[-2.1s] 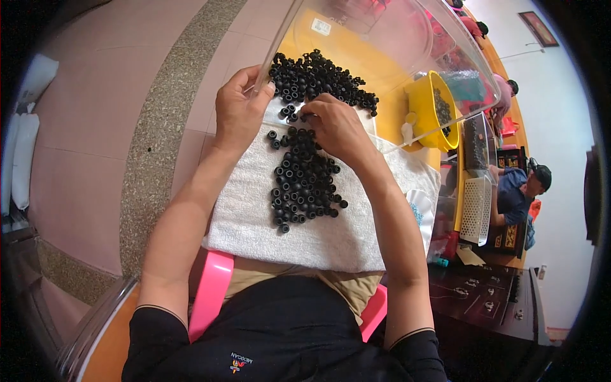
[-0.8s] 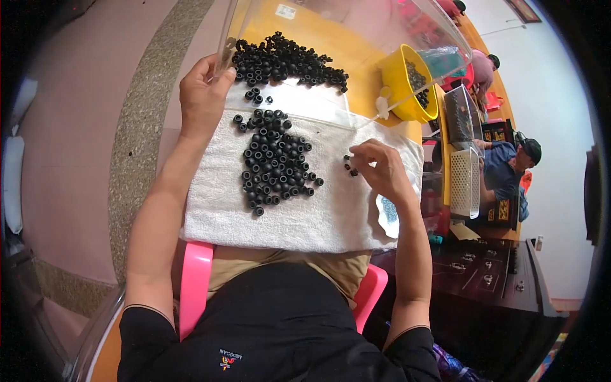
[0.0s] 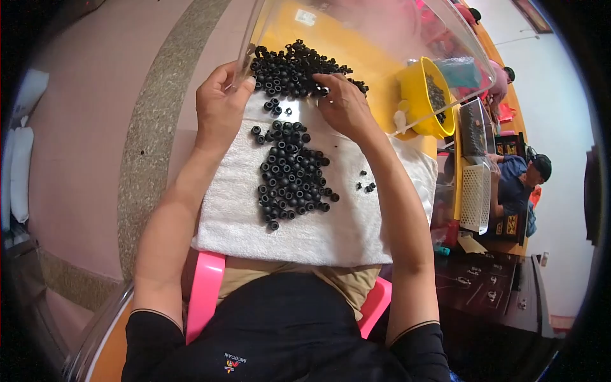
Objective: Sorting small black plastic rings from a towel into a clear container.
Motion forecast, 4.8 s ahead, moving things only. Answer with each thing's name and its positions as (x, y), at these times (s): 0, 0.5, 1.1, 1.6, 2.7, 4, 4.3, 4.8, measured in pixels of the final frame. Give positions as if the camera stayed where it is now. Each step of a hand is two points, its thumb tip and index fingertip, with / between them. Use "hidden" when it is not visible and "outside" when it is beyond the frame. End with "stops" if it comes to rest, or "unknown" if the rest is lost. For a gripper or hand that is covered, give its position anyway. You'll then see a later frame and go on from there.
few small black plastic pieces: hidden hidden hidden (306, 106) (319, 100) (367, 173) (364, 182) hidden
right hand: (322, 98)/(316, 77) (310, 120)/(307, 106) (310, 132)/(314, 126) (315, 118)/(306, 113) (321, 107)/(318, 98) (372, 170)/(370, 160) (331, 129)/(330, 119) (291, 104)/(292, 94)

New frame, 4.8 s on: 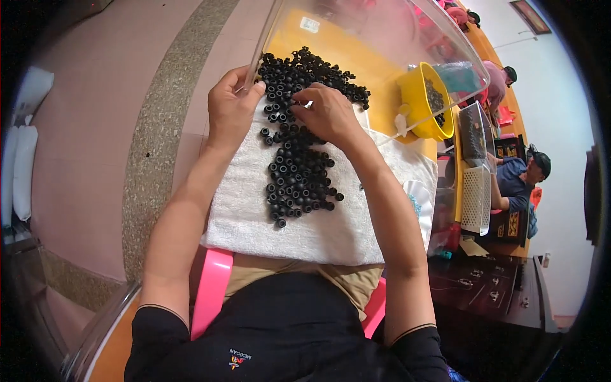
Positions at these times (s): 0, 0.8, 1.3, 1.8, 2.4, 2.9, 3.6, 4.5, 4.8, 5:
clear plastic container: (360, 54) (362, 58) (355, 56) (344, 51) (326, 48) (333, 48) (355, 48) stops
few small black plastic pieces: (294, 102) (356, 150) (375, 167) (360, 180) (361, 179) (364, 182) hidden hidden hidden hidden
left hand: (261, 83)/(258, 69) (261, 84)/(258, 69) (248, 84)/(246, 72) (245, 86)/(241, 72) (237, 86)/(232, 73) (240, 86)/(236, 76) (251, 96)/(250, 83) (257, 98)/(254, 86) stops
right hand: (297, 108)/(298, 99) (358, 155)/(357, 149) (378, 171)/(377, 164) (367, 186)/(363, 177) (371, 185)/(368, 177) (379, 183)/(378, 177) (292, 103)/(291, 86) (302, 118)/(299, 111) (298, 114)/(284, 113) (294, 101)/(281, 100)

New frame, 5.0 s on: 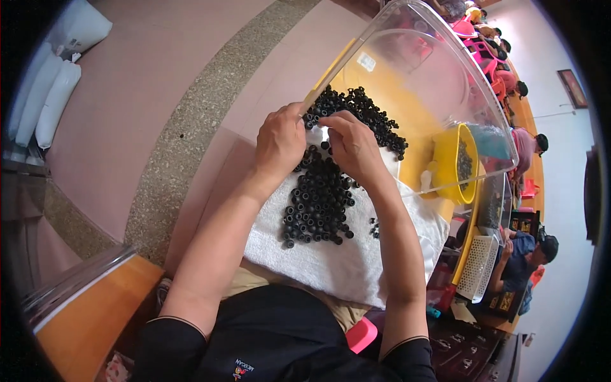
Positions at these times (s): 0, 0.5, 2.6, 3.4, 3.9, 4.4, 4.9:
clear plastic container: (405, 99) (405, 100) (405, 99) (404, 99) (406, 101) (407, 111) (408, 106)
few small black plastic pieces: hidden hidden (324, 126) (325, 129) (336, 132) (384, 195) (373, 219)
right hand: (334, 133)/(323, 129) (326, 127)/(319, 122) (342, 128)/(331, 120) (329, 134)/(328, 125) (336, 137)/(338, 131) (384, 199)/(386, 194) (385, 192)/(387, 183)

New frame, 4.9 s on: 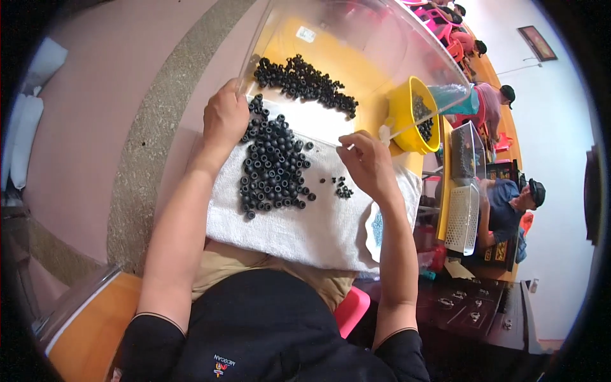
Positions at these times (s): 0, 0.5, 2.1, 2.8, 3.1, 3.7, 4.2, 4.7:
small black plastic ring: hidden hidden (293, 102) (344, 167) (339, 180) stops
right hand: (341, 151)/(342, 142) (302, 105)/(311, 90) (294, 106)/(295, 101) (345, 171)/(346, 163) (343, 152)/(344, 142) (333, 114)/(335, 100) (326, 117)/(326, 109) (305, 112)/(310, 100)

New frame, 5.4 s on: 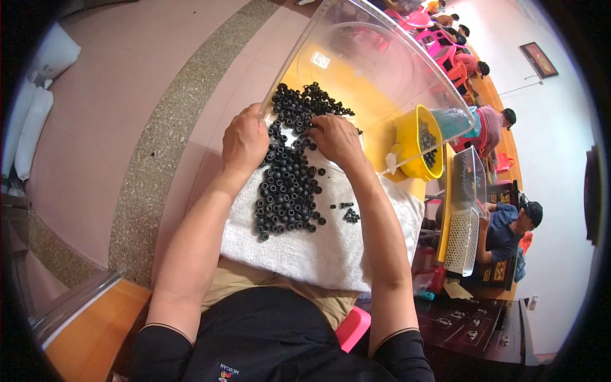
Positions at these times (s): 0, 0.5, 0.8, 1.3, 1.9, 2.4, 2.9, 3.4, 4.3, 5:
clear plastic container: (361, 89) (360, 92) (362, 98) (363, 102) (362, 102) (361, 96) (359, 94) (359, 93) (360, 95) (360, 99)
small black plastic ring: hidden (329, 129) (337, 150) (355, 205) (352, 208) hidden hidden hidden hidden hidden
right hand: (314, 131)/(317, 126) (330, 134)/(332, 125) (336, 154)/(339, 145) (358, 209)/(358, 200) (355, 213)/(357, 204) (351, 183)/(353, 175) (307, 146)/(306, 133) (303, 139)/(302, 131) (333, 168)/(337, 164) (339, 169)/(340, 162)

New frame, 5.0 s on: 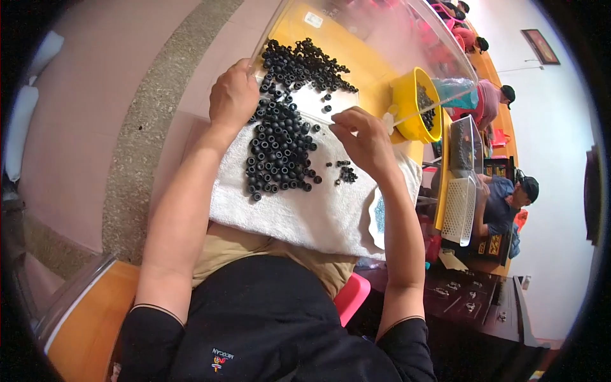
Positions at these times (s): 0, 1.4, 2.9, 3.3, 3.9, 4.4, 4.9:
pile of black plastic rings: (304, 66) (304, 66) (296, 63) (289, 63) (287, 67) (293, 71) (292, 71)
right hand: (335, 126)/(336, 119) (334, 120)/(333, 116) (301, 78)/(301, 67) (305, 74)/(307, 77) (309, 63)/(307, 60) (317, 61)/(319, 54) (324, 76)/(322, 68)

